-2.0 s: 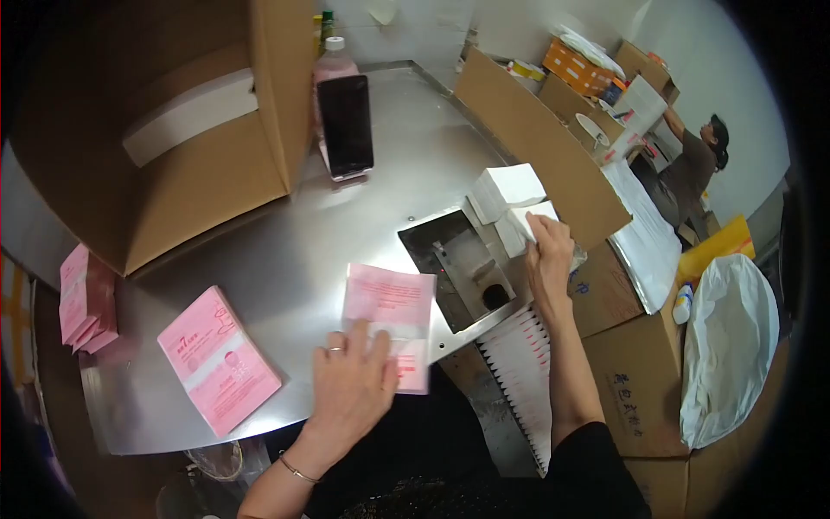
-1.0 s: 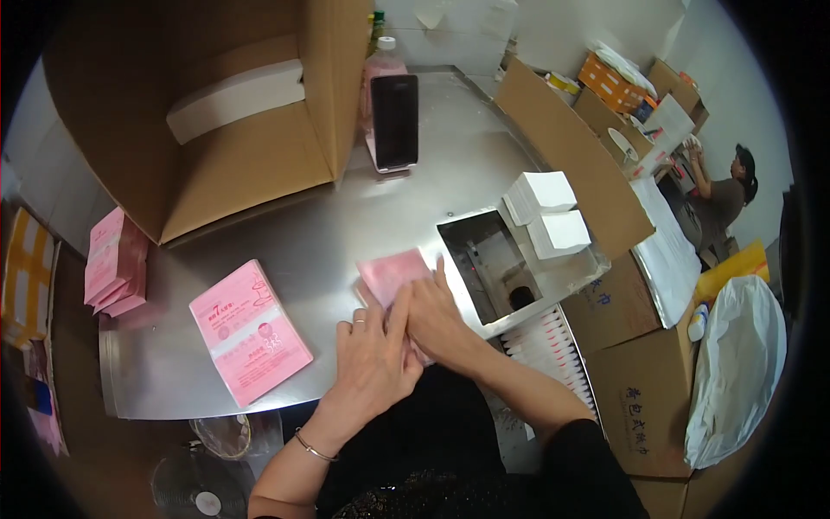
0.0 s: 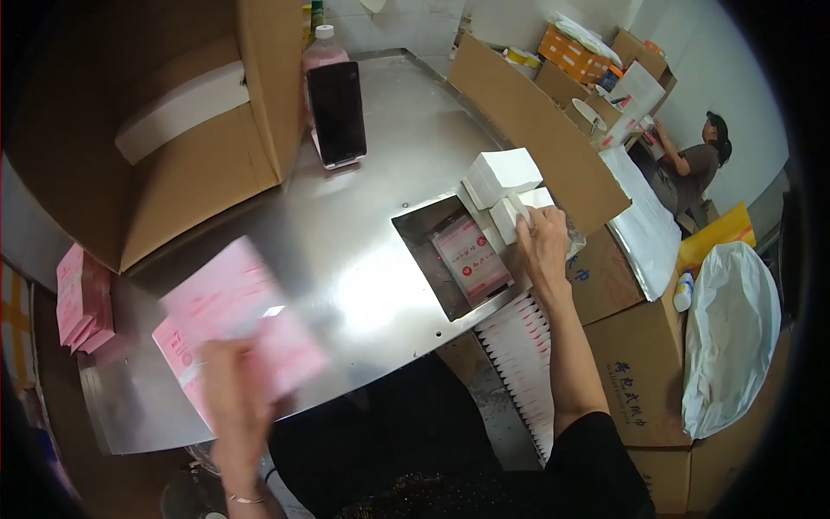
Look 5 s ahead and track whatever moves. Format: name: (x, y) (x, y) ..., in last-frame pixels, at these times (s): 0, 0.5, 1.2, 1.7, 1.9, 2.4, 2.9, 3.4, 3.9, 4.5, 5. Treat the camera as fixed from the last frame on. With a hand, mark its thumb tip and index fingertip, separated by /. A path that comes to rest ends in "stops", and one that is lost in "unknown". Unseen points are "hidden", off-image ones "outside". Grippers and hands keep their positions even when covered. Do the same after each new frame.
pink plastic tissue wrapper: (246, 320) (360, 328) (362, 311) (358, 311) (362, 319) (371, 320) (370, 321) (439, 264) (475, 263) hidden hidden
pink plastic tissue wrapper: hidden (215, 355) (215, 355) (215, 355) (215, 355) (215, 355) (215, 355) (215, 355) (261, 336) (375, 311) (377, 308)
folded white tissue bundle: (532, 208) (537, 206) (469, 253) (401, 297) (370, 316) (363, 323) hidden hidden hidden hidden hidden
folded white tissue bundle: hidden hidden hidden hidden hidden (531, 205) (383, 355) hidden hidden hidden hidden
folded white tissue bundle: hidden hidden hidden hidden hidden hidden hidden hidden (534, 211) (457, 259) (361, 314)
left hand: (253, 367)/(254, 355) (363, 349)/(356, 344) (381, 353)/(353, 292) (388, 352)/(351, 286) (385, 354)/(351, 301) (401, 350)/(366, 314) (362, 361)/(346, 312) (331, 406)/(346, 386) (250, 376)/(250, 360) (389, 343)/(365, 289) (390, 333)/(365, 296)
right hand: (521, 218)/(525, 219) (532, 219)/(531, 219) (358, 341)/(354, 316) (366, 330)/(361, 315) (406, 325)/(393, 309) (520, 220)/(521, 214) (392, 395)/(370, 376) (452, 272)/(460, 279) (525, 224)/(525, 215) (370, 335)/(363, 316) (518, 228)/(519, 229)

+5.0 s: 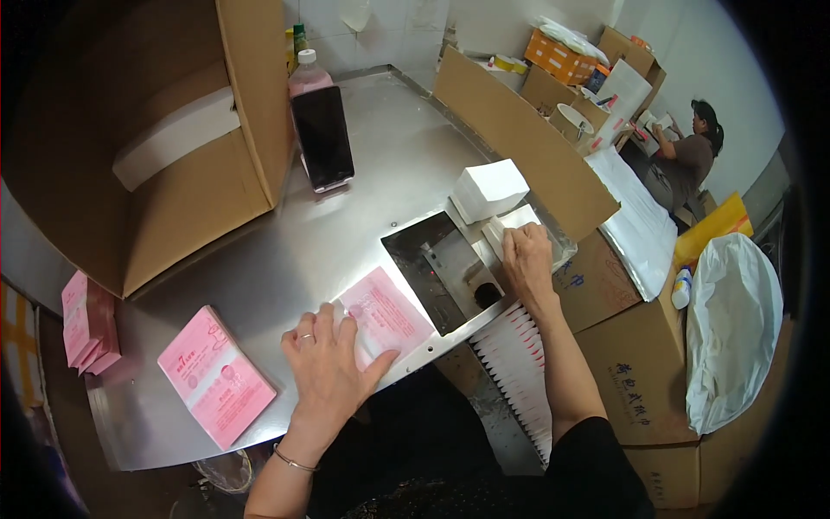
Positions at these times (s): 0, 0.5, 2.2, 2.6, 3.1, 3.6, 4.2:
pink plastic tissue wrapper: (217, 376) (217, 376) (388, 336) (366, 330) (364, 333) (384, 332) (444, 275)
folded white tissue bundle: (351, 333) (379, 352) hidden hidden hidden hidden hidden
folded white tissue bundle: hidden hidden (467, 244) (417, 287) (353, 340) hidden hidden
folded white tissue bundle: hidden hidden hidden hidden (517, 229) (390, 367) hidden
left hand: (381, 350)/(354, 316) (380, 353)/(364, 328) (378, 380)/(378, 346) (370, 362)/(350, 316) (385, 357)/(355, 318) (365, 374)/(360, 322) (267, 430)/(264, 409)
right hand: (505, 238)/(506, 238) (516, 242)/(511, 225) (470, 275)/(461, 252) (378, 361)/(366, 347) (507, 243)/(512, 247) (396, 399)/(374, 389) (449, 285)/(457, 275)

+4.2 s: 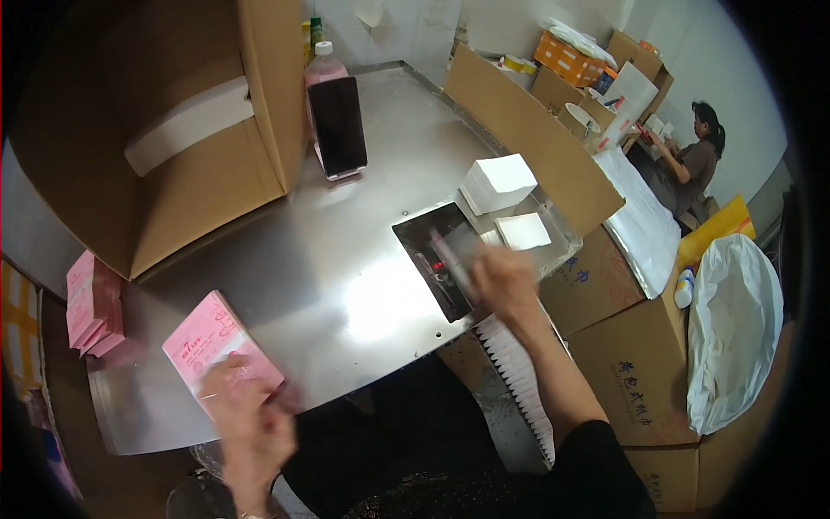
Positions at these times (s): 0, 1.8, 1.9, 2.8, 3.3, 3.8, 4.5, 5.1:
pink plastic tissue wrapper: (222, 353) (369, 318) (371, 317) (368, 318) (368, 310) (395, 316) (463, 264) hidden
pink plastic tissue wrapper: hidden (224, 358) (224, 358) (224, 358) (224, 358) (224, 358) (224, 358) (238, 341)
folded white tissue bundle: (523, 231) (373, 327) (378, 343) (349, 311) (373, 333) hidden hidden hidden
stack of white tissues: (499, 183) (499, 183) (499, 183) (512, 214) stops
folded white tissue bundle: hidden hidden hidden hidden (524, 202) (394, 315) hidden hidden
left hand: (272, 413)/(270, 390) (371, 366)/(365, 321) (372, 366)/(359, 316) (383, 345)/(357, 312) (391, 345)/(357, 315) (390, 356)/(380, 300) unknown
right hand: (461, 275)/(468, 265) (428, 294)/(414, 270) (413, 334)/(397, 314) (501, 229)/(514, 198) (514, 217)/(513, 214) (394, 344)/(381, 322) (499, 239)/(496, 217) (512, 219)/(511, 218)

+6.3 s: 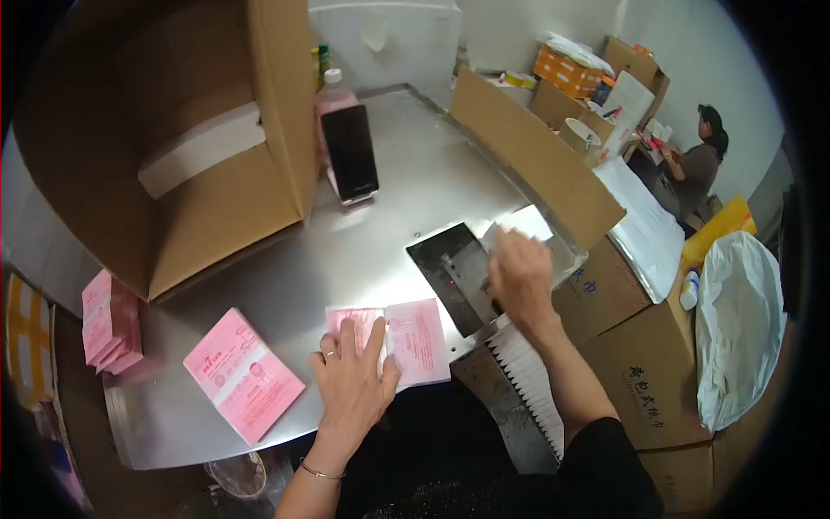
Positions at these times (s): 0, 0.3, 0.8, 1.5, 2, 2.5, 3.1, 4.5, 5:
pink plastic tissue wrapper: (388, 344) (395, 335) (411, 338) (441, 283) (481, 281) hidden hidden hidden hidden
pink plastic tissue wrapper: (244, 375) (244, 375) (244, 375) (244, 375) (251, 354) (393, 335) (386, 339) (403, 294) (475, 283)
folded white tissue bundle: (375, 340) (383, 342) (412, 364) hidden hidden hidden hidden hidden hidden
folded white tissue bundle: hidden hidden hidden hidden (522, 222) (527, 223) (381, 336) hidden hidden
folded white tissue bundle: hidden hidden hidden hidden hidden hidden (519, 230) (397, 284) hidden
left hand: (392, 363)/(378, 327) (412, 357)/(390, 326) (408, 360)/(396, 338) (354, 409)/(359, 395) (272, 396)/(269, 386) (400, 366)/(396, 352) (390, 362)/(376, 322) (393, 378)/(394, 327) (243, 412)/(232, 388)
right hand: (487, 262)/(490, 248) (509, 234)/(511, 237) (522, 245)/(517, 227) (457, 290)/(454, 283) (512, 236)/(514, 239) (520, 243)/(515, 227) (441, 311)/(436, 295) (409, 300)/(400, 284) (503, 242)/(510, 242)

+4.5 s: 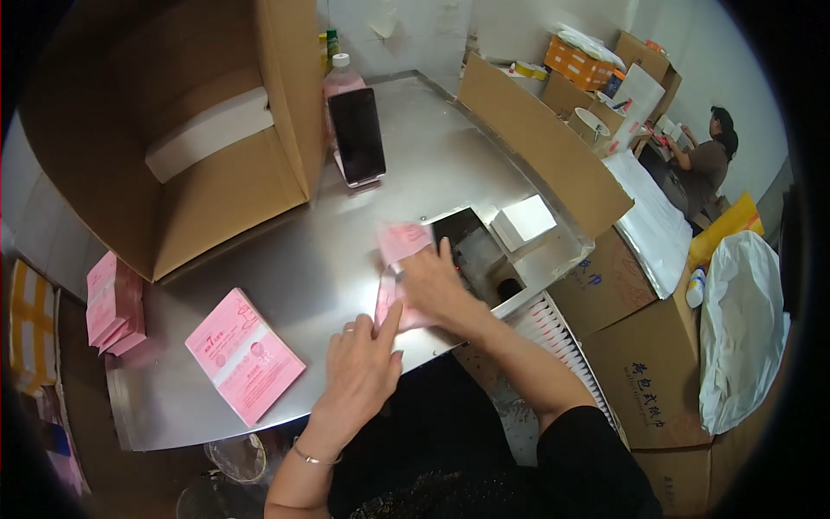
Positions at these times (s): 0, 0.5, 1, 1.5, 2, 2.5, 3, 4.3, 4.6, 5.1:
pink plastic tissue wrapper: (407, 279) (480, 270) (480, 270) hidden hidden hidden hidden hidden hidden hidden
pink plastic tissue wrapper: (245, 357) (243, 351) (388, 324) (406, 321) (392, 312) (399, 313) (414, 320) (489, 272) hidden hidden
pink plastic tissue wrapper: hidden hidden (247, 355) (247, 355) (247, 355) (247, 355) (247, 355) (238, 340) (284, 320) (396, 311)
folded white tissue bundle: hidden (526, 213) (526, 213) (401, 357) (379, 315) (401, 334) (416, 344) hidden hidden hidden
folded white tissue bundle: hidden hidden hidden hidden hidden hidden hidden (527, 220) (532, 217) (466, 267)
left hand: (394, 363)/(396, 311) (243, 394)/(233, 370) (390, 346)/(390, 335) (398, 366)/(385, 323) (398, 346)/(382, 309) (408, 336)/(390, 314) (408, 349)/(404, 323) (230, 362)/(226, 347) (300, 362)/(300, 351) (399, 353)/(378, 304)
right hand: (413, 286)/(405, 270) (509, 229)/(516, 230) (522, 222)/(522, 221) (419, 357)/(404, 341) (502, 240)/(506, 229) (517, 229)/(516, 222) (518, 235)/(512, 216) (519, 228)/(521, 234) (524, 230)/(520, 213) (387, 341)/(380, 323)

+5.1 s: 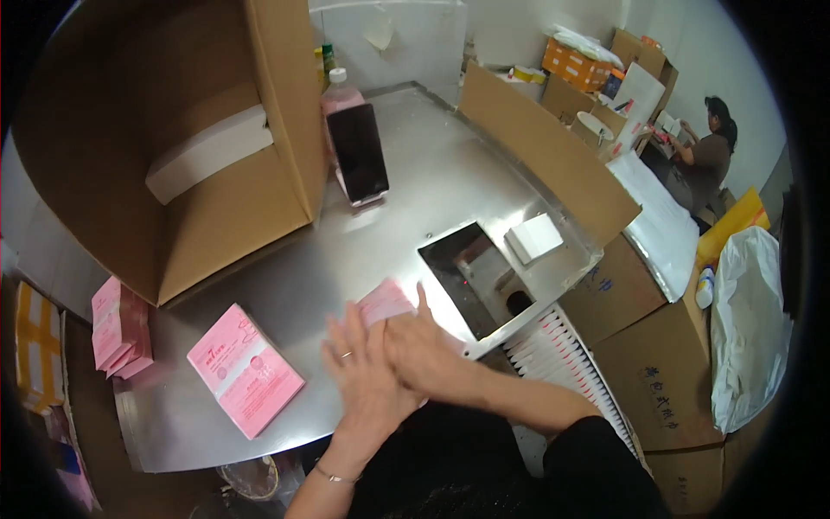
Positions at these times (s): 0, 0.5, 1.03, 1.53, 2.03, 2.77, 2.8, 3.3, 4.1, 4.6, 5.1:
pink plastic tissue wrapper: (403, 331) (395, 345) (401, 343) (391, 320) (483, 280) hidden hidden hidden hidden hidden hidden
pink plastic tissue wrapper: (245, 371) (245, 371) (245, 371) (245, 371) (245, 371) (241, 364) (240, 364) (239, 365) (239, 366) (358, 349) (361, 352)
folded white tissue bundle: (473, 283) (384, 348) (404, 367) hidden hidden hidden hidden hidden hidden hidden hidden
folded white tissue bundle: hidden hidden hidden hidden hidden (536, 234) (537, 234) (537, 234) (537, 234) (533, 238) (430, 334)
left hand: (408, 372)/(384, 325) (412, 375)/(390, 336) (397, 362)/(378, 341) (413, 388)/(404, 330) (278, 423)/(283, 413) (244, 393)/(240, 388) (245, 393)/(240, 388) (246, 391)/(241, 388) (236, 390)/(232, 388) (363, 377)/(362, 368) (383, 377)/(360, 339)
right hand: (395, 361)/(387, 343) (522, 245)/(528, 246) (533, 248)/(531, 233) (392, 328)/(385, 317) (515, 252)/(524, 247) (519, 255)/(528, 257) (520, 255)/(528, 258) (523, 249)/(528, 253) (523, 247)/(529, 249) (532, 250)/(533, 237) (446, 337)/(438, 319)

